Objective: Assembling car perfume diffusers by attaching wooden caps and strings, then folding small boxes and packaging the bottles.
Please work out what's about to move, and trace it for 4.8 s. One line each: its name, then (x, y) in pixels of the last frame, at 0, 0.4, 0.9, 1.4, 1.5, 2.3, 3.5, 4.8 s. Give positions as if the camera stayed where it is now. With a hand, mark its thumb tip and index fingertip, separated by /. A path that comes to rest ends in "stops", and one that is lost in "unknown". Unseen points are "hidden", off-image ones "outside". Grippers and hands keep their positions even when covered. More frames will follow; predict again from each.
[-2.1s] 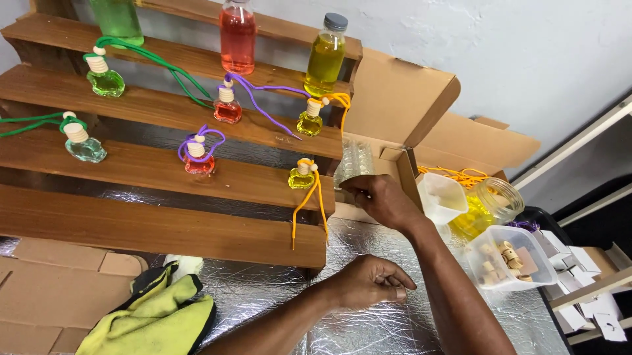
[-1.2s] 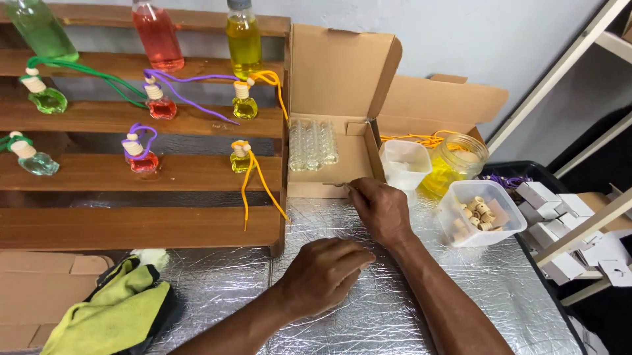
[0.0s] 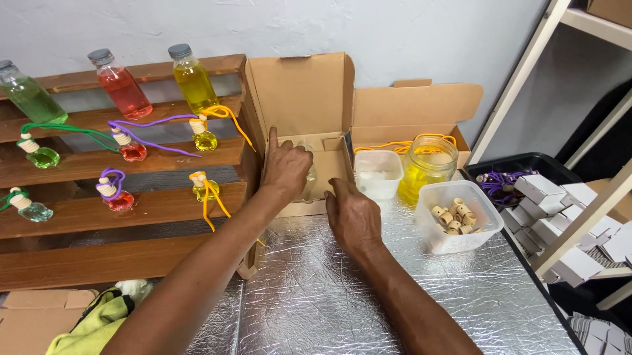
small clear glass bottle: (310, 174) (305, 199) (310, 205) (302, 198) (301, 202) (292, 217) hidden hidden
gray and lime-green cloth: (99, 318) (99, 318) (76, 348) outside (243, 328) (305, 275) (308, 247) (317, 268)
left hand: (301, 170)/(305, 165) (286, 206)/(296, 191) (150, 347)/(139, 321) (139, 342)/(146, 318) (225, 284)/(232, 269) (286, 212)/(298, 214) (310, 232)/(309, 224) (313, 229)/(327, 242)
right hand: (329, 193)/(331, 184) (305, 206)/(307, 191) (313, 194)/(316, 203) (300, 201)/(301, 201) (302, 200)/(300, 198) (296, 241)/(312, 219) (303, 205)/(300, 202) (302, 204)/(319, 231)

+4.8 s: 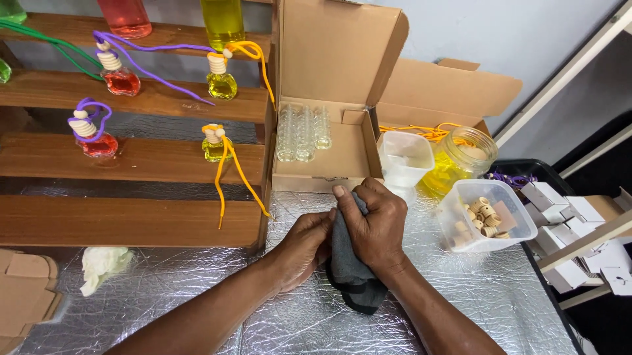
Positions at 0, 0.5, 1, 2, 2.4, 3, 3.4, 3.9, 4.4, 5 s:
small clear glass bottle: hidden hidden hidden (346, 229) (325, 211) hidden hidden hidden hidden hidden
gray and lime-green cloth: (353, 258) (351, 260) (357, 262) (370, 259) (357, 247) (329, 255) (319, 269) (349, 256) (281, 282) (45, 303)
left hand: (338, 211)/(351, 226) (337, 208)/(353, 223) (343, 217)/(352, 224) (359, 238)/(361, 242) (340, 209)/(344, 199) (308, 181)/(324, 178) (286, 177)/(310, 163) (325, 207)/(334, 183) (231, 253)/(241, 249) outside/(44, 301)
right hand: (341, 182)/(354, 215) (338, 188)/(342, 210) (346, 183)/(336, 197) (369, 167)/(350, 195) (381, 170)/(369, 172) (303, 216)/(310, 162) (294, 231)/(296, 188) (345, 191)/(339, 168) (314, 230)/(302, 206) (390, 170)/(382, 154)

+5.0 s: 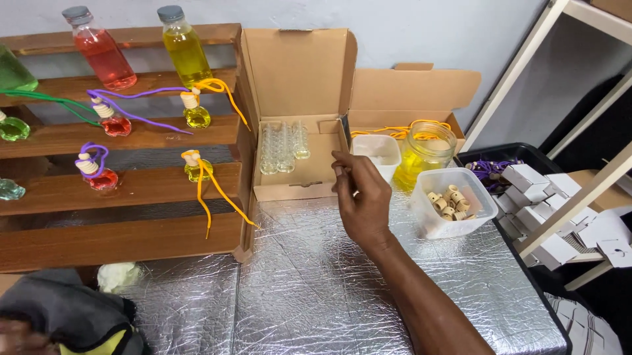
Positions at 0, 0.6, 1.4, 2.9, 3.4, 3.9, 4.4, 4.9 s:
small clear glass bottle: hidden (320, 196) (313, 213) hidden hidden hidden hidden hidden
gray and lime-green cloth: (69, 316) (87, 295) (87, 295) hidden hidden hidden hidden hidden
clear plastic syringe: hidden hidden (375, 153) (415, 121) (435, 127) (430, 136) hidden hidden
left hand: (27, 302)/(69, 314) (326, 206)/(327, 198) (320, 219)/(316, 199) (328, 212)/(332, 198) (391, 177)/(390, 173) (425, 141)/(425, 138) (423, 137)/(430, 132) (423, 132)/(437, 129)
right hand: (341, 171)/(331, 157) (333, 175)/(325, 164) (387, 149)/(379, 147) (441, 118)/(439, 124) (447, 122)/(453, 122) (438, 136)/(438, 142) (441, 138)/(438, 143) (446, 136)/(443, 142)

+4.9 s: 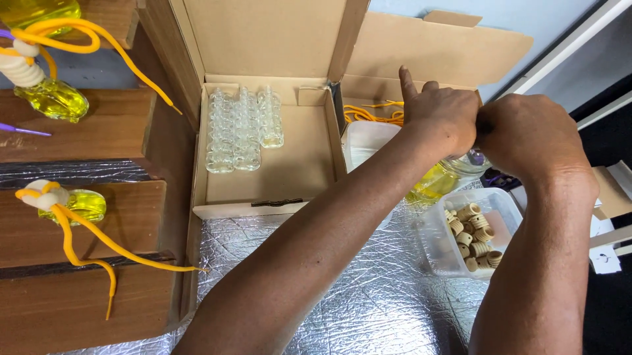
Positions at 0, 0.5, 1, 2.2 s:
left hand: (452, 124)/(470, 119) (452, 127)/(470, 116) (449, 132)/(468, 121) (449, 130)/(454, 126)
right hand: (489, 139)/(478, 143) (486, 137)/(481, 143) (482, 132)/(478, 129) (490, 121)/(496, 123)

